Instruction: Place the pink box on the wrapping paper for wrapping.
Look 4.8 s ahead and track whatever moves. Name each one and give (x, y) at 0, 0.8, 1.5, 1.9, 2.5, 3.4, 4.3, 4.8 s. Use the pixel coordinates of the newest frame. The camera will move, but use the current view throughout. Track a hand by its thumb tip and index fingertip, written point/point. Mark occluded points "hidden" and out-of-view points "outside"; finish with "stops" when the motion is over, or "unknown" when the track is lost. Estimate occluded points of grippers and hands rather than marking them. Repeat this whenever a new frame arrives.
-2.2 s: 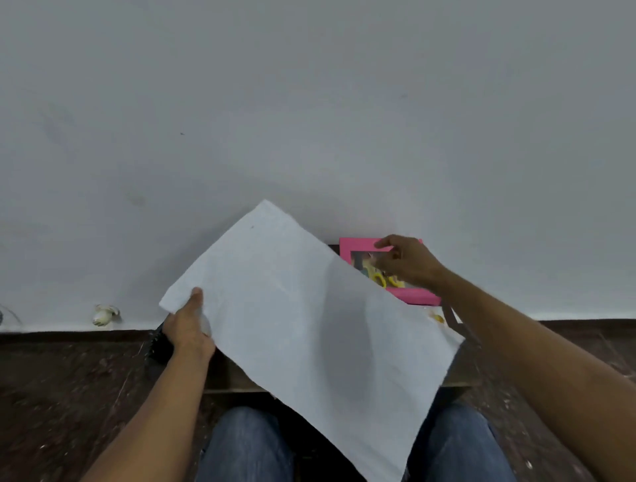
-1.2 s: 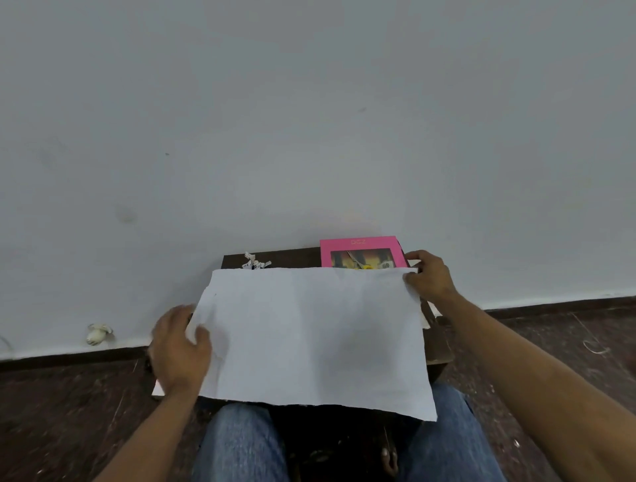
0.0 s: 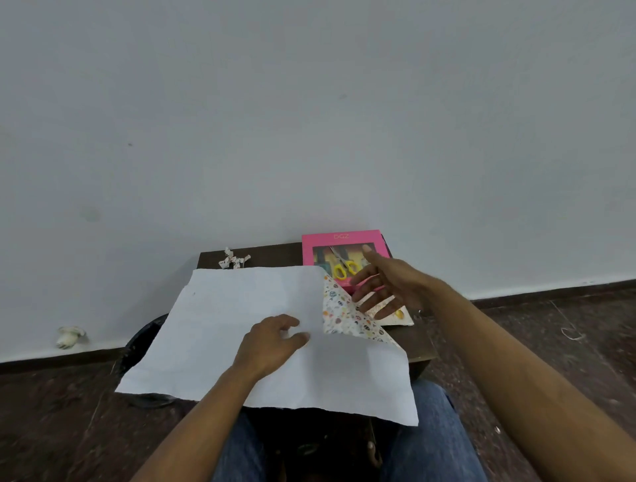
patterned wrapping paper with white back: (278, 340) (274, 338) (265, 344) (263, 344) (266, 344) (264, 346) (254, 350) (254, 346)
yellow-handled scissors: (343, 264) (343, 264) (317, 247) (281, 258) (286, 262) stops
roll of clear tape: hidden hidden (350, 318) (350, 318) (350, 318) (347, 312) (266, 234) (245, 254)
left hand: (309, 330)/(300, 319) (326, 318)/(321, 330) (308, 344)/(301, 347) (308, 340)/(298, 345) (305, 342)/(295, 349) (297, 339)/(284, 344) (302, 347)/(288, 349) (304, 343)/(290, 346)
right hand: (361, 248)/(354, 289) (347, 285)/(344, 295) (319, 251)/(324, 251) (287, 257)/(290, 253) (356, 303)/(367, 298) (356, 292)/(365, 290) (284, 236)/(288, 245) (270, 233)/(280, 241)

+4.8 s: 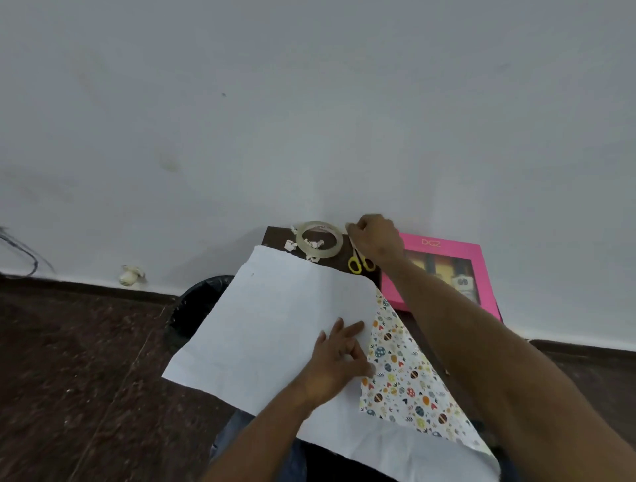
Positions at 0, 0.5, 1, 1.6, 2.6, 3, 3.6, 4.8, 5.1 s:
patterned wrapping paper with white back: (318, 356) (321, 367) (329, 372) (323, 352) (337, 367) (350, 374) (358, 376) stops
pink perfume gift box: (442, 276) (442, 276) (442, 276) (442, 276) (442, 276) (442, 276) (437, 277) (390, 269) (361, 322)
small birthday card: hidden (486, 365) (472, 349) (346, 227) (344, 244) stops
left hand: (375, 367)/(361, 370) (376, 370)/(367, 375) (375, 376)/(367, 378) (360, 343)/(360, 312) (368, 346)/(358, 311) (378, 349)/(368, 314) (382, 357)/(368, 317) (371, 254)/(370, 253) (326, 291)/(333, 276)
right hand: (349, 223)/(358, 234) (487, 373)/(496, 346) (484, 341)/(494, 324) (358, 216)/(357, 210) (443, 307)/(432, 274) (465, 289)/(465, 289) (441, 292)/(458, 295) (383, 305)/(376, 283) (394, 330)/(400, 306)

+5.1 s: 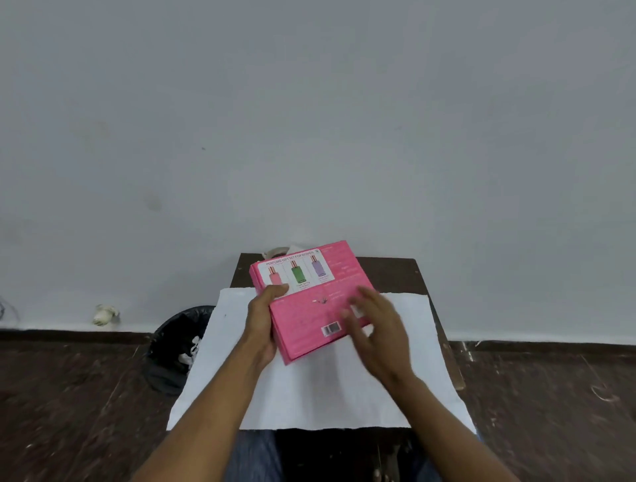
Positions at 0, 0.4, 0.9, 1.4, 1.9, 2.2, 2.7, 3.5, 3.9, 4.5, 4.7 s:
patterned wrapping paper with white back: (320, 363) (320, 363) (320, 363) (320, 363) (320, 363) (320, 363) (330, 360) (364, 359) stops
pink perfume gift box: (313, 300) (322, 335) (322, 334) (322, 339) (324, 345) (324, 347) (349, 349) stops
left hand: (290, 288)/(295, 279) (291, 309)/(281, 314) (291, 308)/(280, 325) (290, 313)/(278, 337) (289, 317)/(273, 326) (288, 316)/(276, 328) (221, 331)/(206, 341) (315, 323)/(308, 331) (310, 346)/(314, 338) (306, 377)/(310, 310) (309, 380)/(310, 311)
right hand: (342, 311)/(347, 296) (354, 323)/(358, 321) (351, 317)/(358, 328) (347, 325)/(364, 345) (349, 326)/(363, 336) (347, 329)/(367, 313) (346, 335)/(344, 317) stops

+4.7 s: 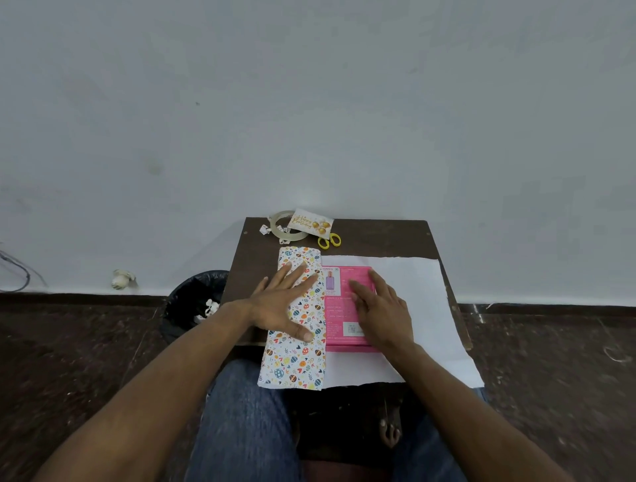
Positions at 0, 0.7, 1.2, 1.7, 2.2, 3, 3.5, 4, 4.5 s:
patterned wrapping paper with white back: (366, 320) (362, 320) (347, 322) (324, 320) stops
left hand: (314, 340)/(316, 274) (313, 339)/(317, 272) (314, 340)/(316, 272) (314, 340)/(317, 272) (314, 342)/(314, 270) (318, 340)/(313, 270) (318, 336)/(292, 282) (307, 292)/(297, 264) (314, 288)/(305, 261)
right hand: (353, 295)/(351, 279) (427, 307)/(452, 304) (411, 270)/(418, 269) (331, 284)/(335, 289) (332, 309)/(329, 286) (331, 312)/(327, 280) stops

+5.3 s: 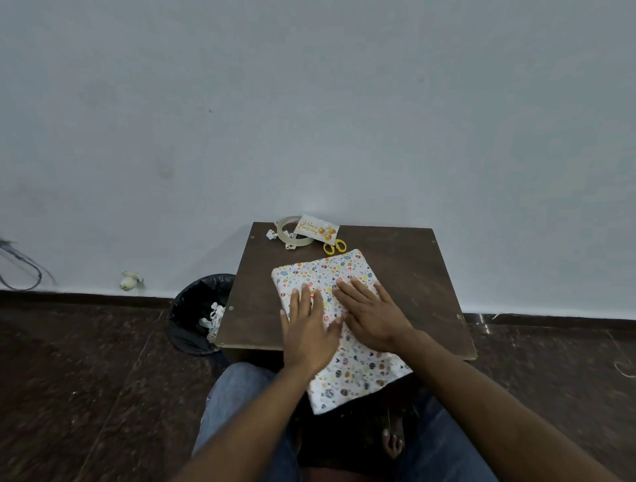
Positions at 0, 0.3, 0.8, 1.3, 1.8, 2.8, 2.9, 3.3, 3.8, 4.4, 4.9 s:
patterned wrapping paper with white back: (338, 326) (356, 316) (360, 313) (360, 313) (362, 309) (360, 310) (360, 311) (357, 304) stops
left hand: (336, 314)/(314, 285) (356, 313)/(324, 293) (321, 274)/(295, 272) (315, 276)/(301, 286) (309, 300)/(293, 301) (317, 313)/(294, 299) (317, 314)/(295, 301) (315, 296)/(300, 302) (306, 291)/(299, 295) (307, 302)/(298, 292) (307, 304)/(301, 290)
right hand: (342, 309)/(333, 285) (363, 298)/(336, 282) (342, 305)/(339, 281) (338, 305)/(337, 282) (340, 307)/(334, 282) (334, 353)/(335, 292) (334, 354)/(335, 292) (336, 342)/(333, 284) (329, 327)/(333, 284) (341, 316)/(339, 282) (344, 315)/(344, 283)

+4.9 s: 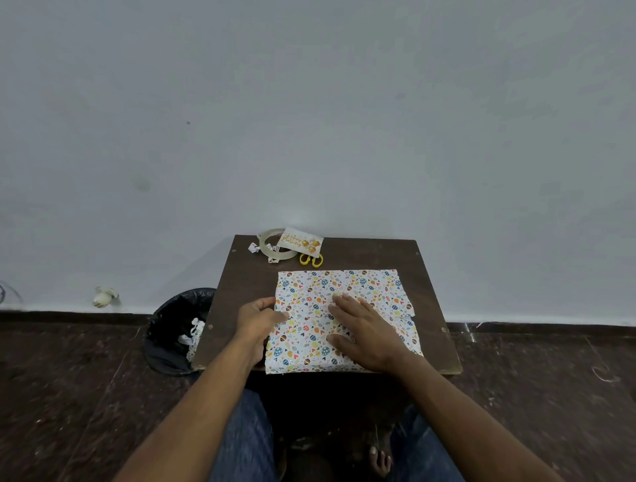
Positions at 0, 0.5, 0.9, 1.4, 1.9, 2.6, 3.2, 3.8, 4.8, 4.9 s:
left hand: (290, 320)/(284, 305) (290, 314)/(289, 275) (330, 305)/(331, 283) (314, 316)/(315, 313) (327, 285)/(321, 295) (329, 244)/(323, 251) (327, 287)/(318, 294) (325, 313)/(327, 308) (316, 313)/(312, 312) (315, 313)/(312, 311)
right hand: (329, 331)/(328, 298) (333, 335)/(335, 332) (333, 337)/(335, 330) (332, 341)/(334, 328) (333, 342)/(333, 326) (318, 335)/(339, 299) (320, 324)/(347, 294) (353, 324)/(354, 301) (341, 300)/(350, 292) (327, 298)/(332, 274)

